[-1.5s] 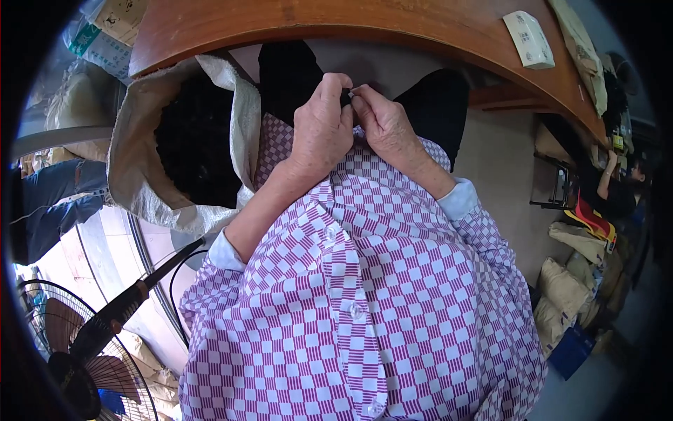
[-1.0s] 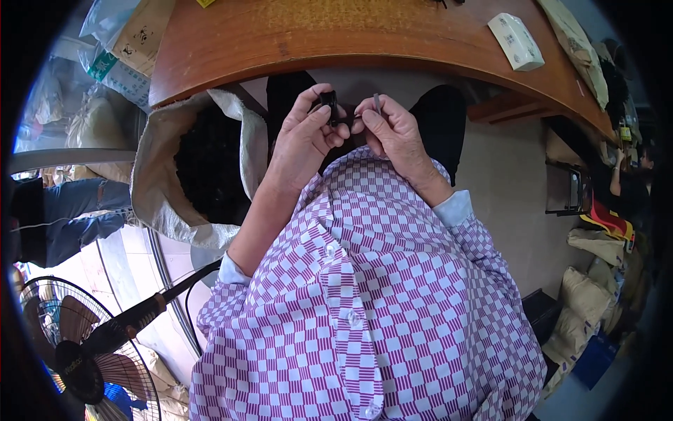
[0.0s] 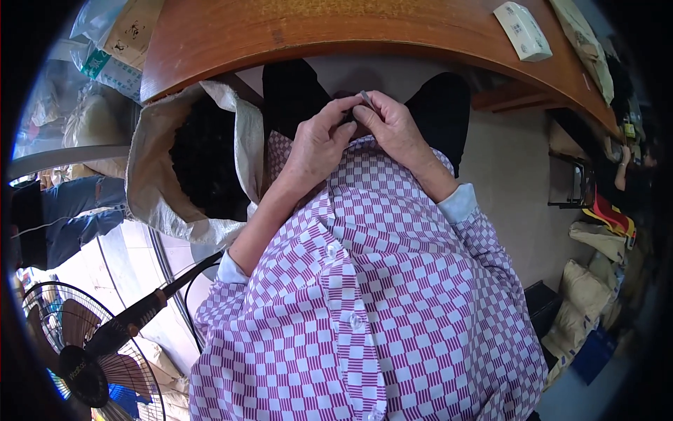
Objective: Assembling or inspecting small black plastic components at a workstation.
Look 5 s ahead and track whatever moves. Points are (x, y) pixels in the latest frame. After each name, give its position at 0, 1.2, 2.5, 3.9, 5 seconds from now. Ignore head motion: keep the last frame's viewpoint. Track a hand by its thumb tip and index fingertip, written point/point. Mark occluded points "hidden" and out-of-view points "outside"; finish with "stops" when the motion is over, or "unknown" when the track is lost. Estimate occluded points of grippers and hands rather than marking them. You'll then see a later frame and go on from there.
left hand: (354, 123)/(359, 99) (232, 121)/(225, 100) (219, 135)/(207, 124) (215, 129)/(205, 120) (241, 142)/(235, 128)
right hand: (355, 109)/(350, 107) (352, 93)/(341, 97) (359, 98)/(356, 104) (360, 103)/(362, 105) (360, 115)/(364, 116)

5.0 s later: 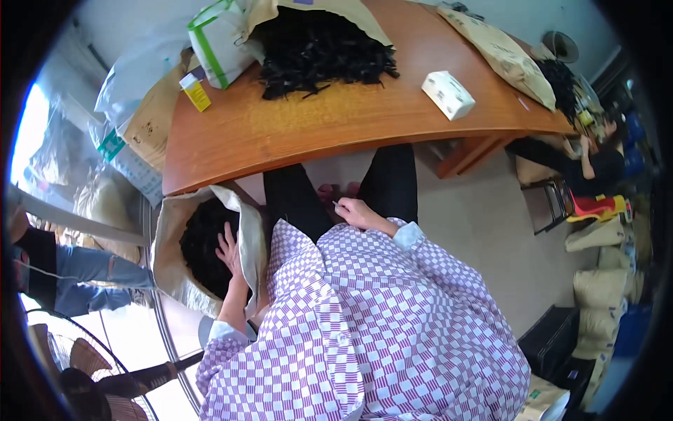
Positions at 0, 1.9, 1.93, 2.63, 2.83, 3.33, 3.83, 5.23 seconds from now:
small metal trimming blade: (336, 204) hidden hidden hidden hidden hidden hidden (332, 172)
pile of black plastic parts: (324, 55) (315, 73) (314, 73) (300, 71) (308, 73) (303, 72) (309, 72) hidden
left hand: (242, 240)/(236, 228) (291, 104)/(270, 90) (289, 105)/(268, 91) (266, 113)/(252, 106) (282, 108)/(267, 101) (302, 126)/(291, 105) (284, 122)/(275, 104) (318, 194)/(319, 194)
right hand: (335, 207)/(338, 207) (347, 44)/(347, 39) (344, 45)/(345, 40) (335, 47)/(333, 40) (316, 68)/(309, 56) (314, 47)/(316, 53) (319, 86)/(320, 84) (331, 190)/(322, 184)

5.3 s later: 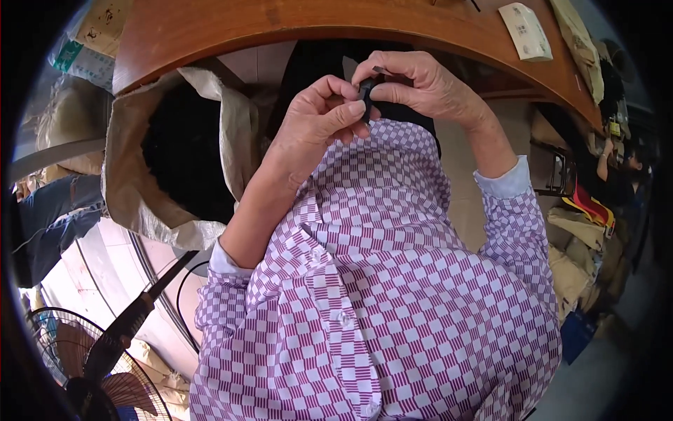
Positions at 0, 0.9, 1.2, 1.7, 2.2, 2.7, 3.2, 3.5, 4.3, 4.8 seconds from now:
small metal trimming blade: (380, 71) (348, 90) (342, 95) (392, 82) (372, 87) (338, 100) (273, 86) (288, 38) outside (344, 38)
small black plastic part: (366, 98) (350, 86) (335, 99) (338, 82) (347, 105) (327, 100) (267, 92) (177, 132) hidden hidden
left hand: (355, 96)/(353, 94) (345, 105)/(348, 78) (337, 105)/(339, 81) (330, 83)/(332, 60) (355, 121)/(357, 88) (336, 110)/(332, 92) (274, 99)/(261, 81) (186, 130)/(172, 118) (266, 61)/(235, 14) (344, 83)/(335, 24)
right hand: (371, 94)/(357, 80) (354, 95)/(338, 79) (350, 97)/(332, 90) (375, 90)/(364, 84) (358, 99)/(355, 102) (342, 101)/(337, 111) (281, 86)/(280, 88) outside outside (329, 49)/(340, 54)

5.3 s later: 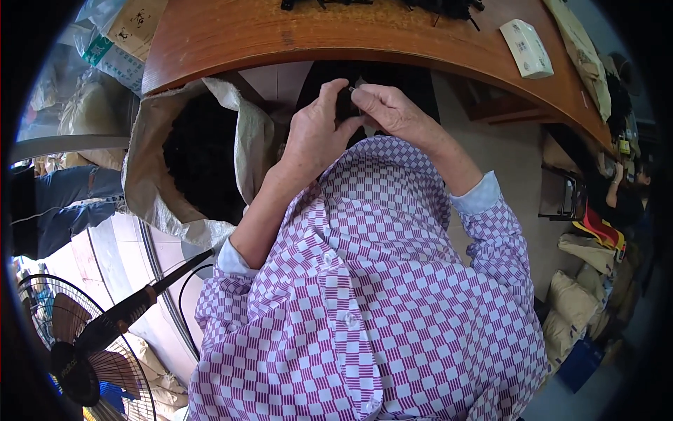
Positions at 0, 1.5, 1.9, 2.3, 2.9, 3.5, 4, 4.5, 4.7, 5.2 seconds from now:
small metal trimming blade: (351, 89) (385, 90) (368, 93) (361, 93) (344, 99) hidden hidden hidden hidden hidden
small black plastic part: (344, 103) (330, 92) (351, 117) (344, 113) (342, 96) hidden hidden hidden hidden hidden
left hand: (356, 122)/(341, 83) (328, 92)/(332, 69) (347, 110)/(361, 89) (350, 122)/(356, 94) (341, 113)/(342, 83) (194, 131)/(185, 111) (372, 132)/(371, 122) (369, 126)/(368, 117) (369, 126)/(367, 118) (369, 130)/(365, 123)
right hand: (353, 95)/(352, 111) (367, 97)/(357, 95) (364, 103)/(351, 106) (350, 104)/(348, 105) (351, 101)/(335, 99) (360, 82)/(354, 77) (367, 107)/(365, 106) (367, 106)/(369, 103) (366, 108)/(368, 107) (363, 87)/(361, 87)

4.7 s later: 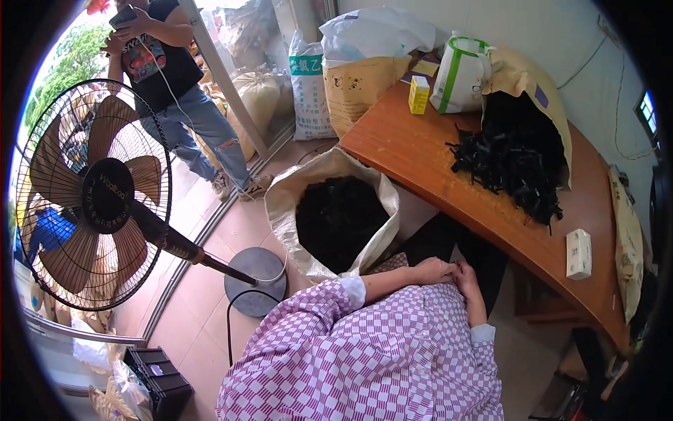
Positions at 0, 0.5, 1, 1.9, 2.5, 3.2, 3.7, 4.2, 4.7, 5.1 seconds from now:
small metal trimming blade: hidden hidden hidden (485, 241) (473, 263) (457, 265) (453, 264) (444, 267) (452, 270) (453, 256)
small black plastic part: hidden hidden hidden (464, 240) (453, 268) (450, 265) (448, 263) (438, 265) (448, 268) (452, 248)
left hand: (450, 280)/(452, 273) (450, 281)/(449, 276) (451, 282)/(453, 279) (468, 257)/(465, 229) (456, 278)/(465, 260) (453, 274)/(454, 262) (446, 271)/(450, 258) (438, 270)/(442, 261) (449, 273)/(451, 264) (448, 248)/(451, 244)
right hand: (452, 268)/(453, 268) (464, 249)/(463, 249) (487, 170)/(493, 165) (474, 247)/(473, 247) (461, 264)/(463, 267) (460, 269)/(453, 274) (452, 270)/(450, 271) (445, 269)/(440, 272) (453, 273)/(448, 278) (455, 265)/(449, 266)

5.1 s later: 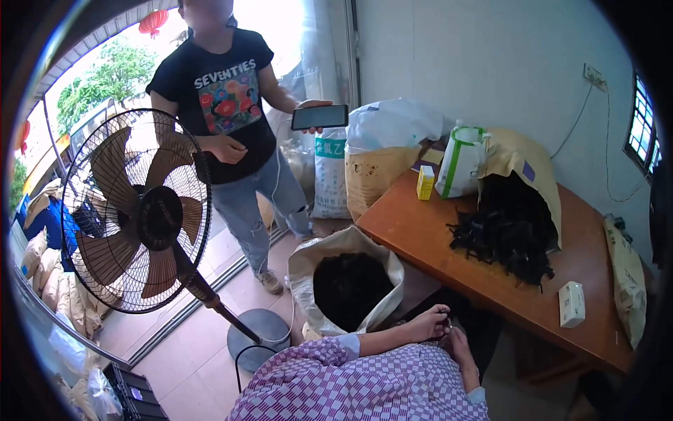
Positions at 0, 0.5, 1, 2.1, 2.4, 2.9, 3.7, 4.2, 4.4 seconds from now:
small metal trimming blade: (449, 323) (460, 330) (452, 333) (467, 317) (459, 320) (456, 318) hidden hidden hidden
small black plastic part: (448, 316) (438, 328) hidden (460, 316) (458, 317) (453, 318) hidden hidden hidden
left hand: (444, 317)/(447, 313) (435, 327)/(444, 321) (439, 337)/(453, 332) (454, 322)/(462, 312) (453, 323)/(459, 313) (448, 323)/(457, 312) (356, 282)/(357, 272) (434, 336)/(438, 335) (430, 334)/(435, 332)
right hand: (450, 331)/(445, 333) (449, 336)/(448, 338) (445, 337)/(444, 335) (469, 320)/(461, 314) (463, 321)/(457, 312) (457, 321)/(451, 315) (454, 334)/(449, 337) stops

